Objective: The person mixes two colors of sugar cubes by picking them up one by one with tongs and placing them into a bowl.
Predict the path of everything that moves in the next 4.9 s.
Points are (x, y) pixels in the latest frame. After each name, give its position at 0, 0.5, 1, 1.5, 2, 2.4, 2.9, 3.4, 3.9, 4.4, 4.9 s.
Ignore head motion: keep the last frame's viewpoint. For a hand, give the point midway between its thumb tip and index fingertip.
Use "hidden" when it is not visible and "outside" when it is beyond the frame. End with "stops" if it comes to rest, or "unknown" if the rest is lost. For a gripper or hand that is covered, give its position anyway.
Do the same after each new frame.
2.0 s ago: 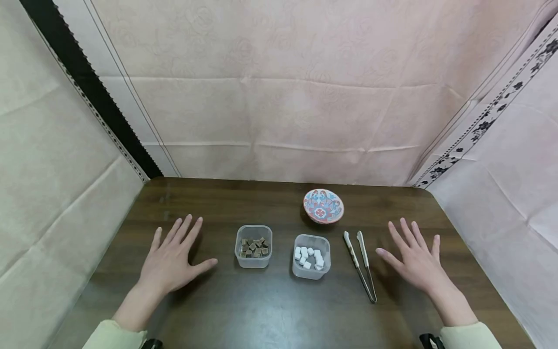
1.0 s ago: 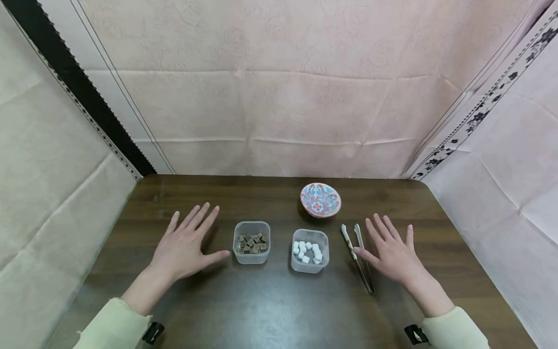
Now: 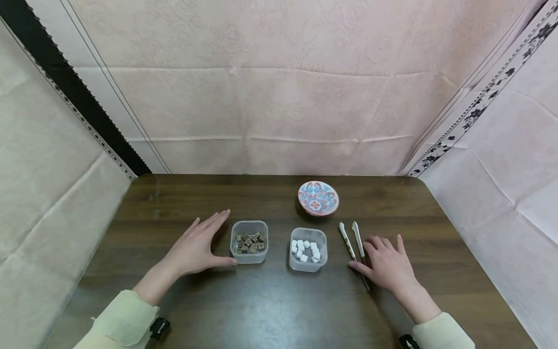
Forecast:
white-tipped metal tongs: (356, 253) (356, 254) (358, 252) (360, 247) (360, 241) (362, 236) (360, 235) (359, 233) (357, 232) (354, 228) (352, 227)
right hand: (355, 254) (354, 254) (358, 252) (359, 251) (360, 248) (360, 243) (358, 241) (356, 239) (352, 237) stops

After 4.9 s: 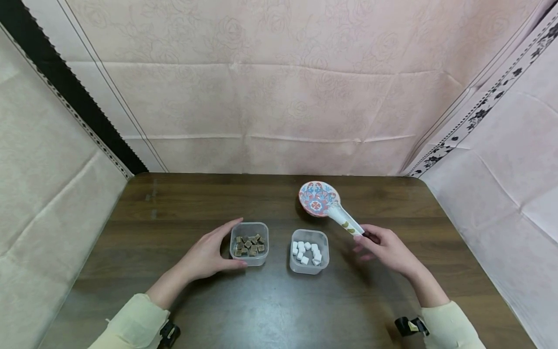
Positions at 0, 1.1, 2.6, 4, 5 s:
white-tipped metal tongs: (354, 229) (349, 223) (300, 217) (262, 232) (255, 234)
right hand: (352, 236) (351, 236) (308, 223) (274, 232) (267, 226)

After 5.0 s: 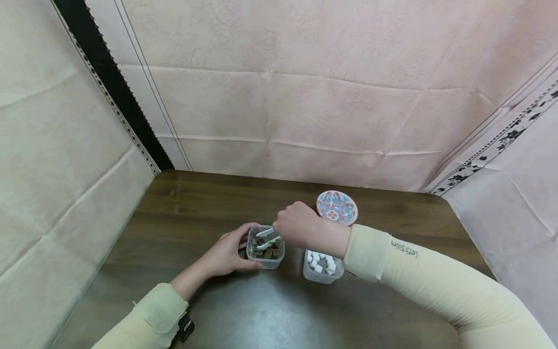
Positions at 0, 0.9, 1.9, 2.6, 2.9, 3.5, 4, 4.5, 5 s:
white-tipped metal tongs: (272, 237) (273, 242) (270, 242) (271, 245) (269, 245) (269, 244) (272, 243) (274, 241) (289, 227)
brown sugar cube: hidden hidden hidden hidden hidden hidden hidden (267, 246) (274, 236)
right hand: (284, 230) (284, 233) (279, 234) (278, 234) (276, 234) (275, 232) (282, 231) (282, 229) (304, 222)

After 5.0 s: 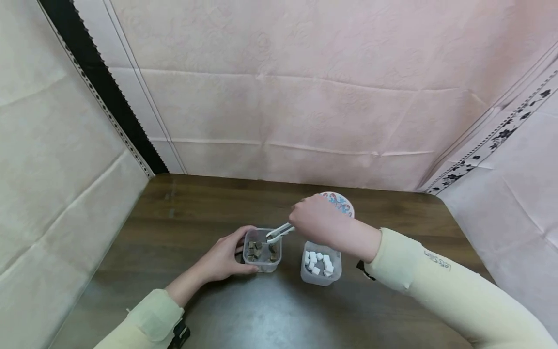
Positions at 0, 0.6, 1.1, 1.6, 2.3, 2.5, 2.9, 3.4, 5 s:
white-tipped metal tongs: (286, 230) (319, 208) (339, 199) (342, 201) (339, 201) (341, 199) (326, 202) (290, 231) (263, 249)
brown sugar cube: (270, 238) (299, 213) (319, 203) (323, 204) (323, 205) (329, 213) stops
right hand: (300, 224) (331, 208) (350, 201) (349, 203) (344, 202) (347, 203) (333, 206) (303, 232) (269, 238)

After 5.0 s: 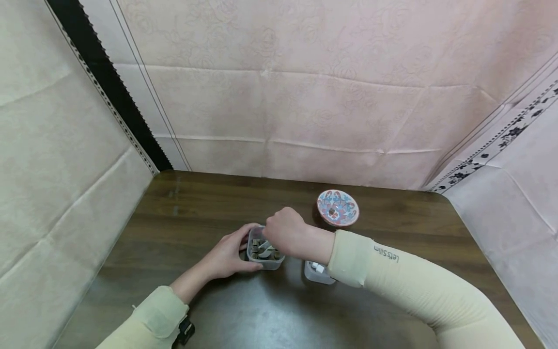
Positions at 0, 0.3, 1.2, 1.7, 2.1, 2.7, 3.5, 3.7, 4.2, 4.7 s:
white-tipped metal tongs: (268, 247) (269, 245) (304, 223) (339, 206) (349, 200) (347, 202) (348, 198) (344, 197) (317, 214) (292, 237)
brown sugar cube: hidden (262, 251) (284, 227) (318, 209) (329, 203) (329, 205) (330, 210) stops
right hand: (273, 236) (280, 235) (318, 221) (352, 210) (363, 205) (353, 205) (354, 203) (352, 203) (326, 216) (302, 238)

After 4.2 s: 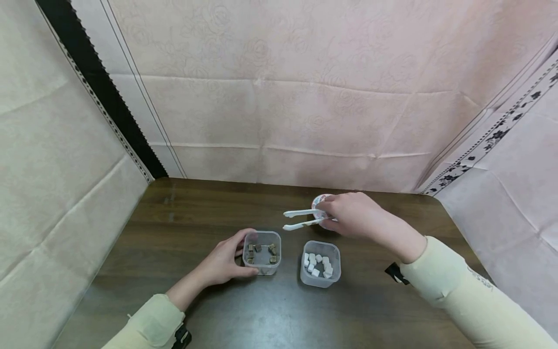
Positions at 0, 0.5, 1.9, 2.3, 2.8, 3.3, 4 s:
white-tipped metal tongs: (310, 217) (287, 241) (271, 242) (267, 244) (264, 248) stops
right hand: (320, 219) (296, 241) (284, 238) (277, 238) (271, 238) (275, 243) (272, 244)

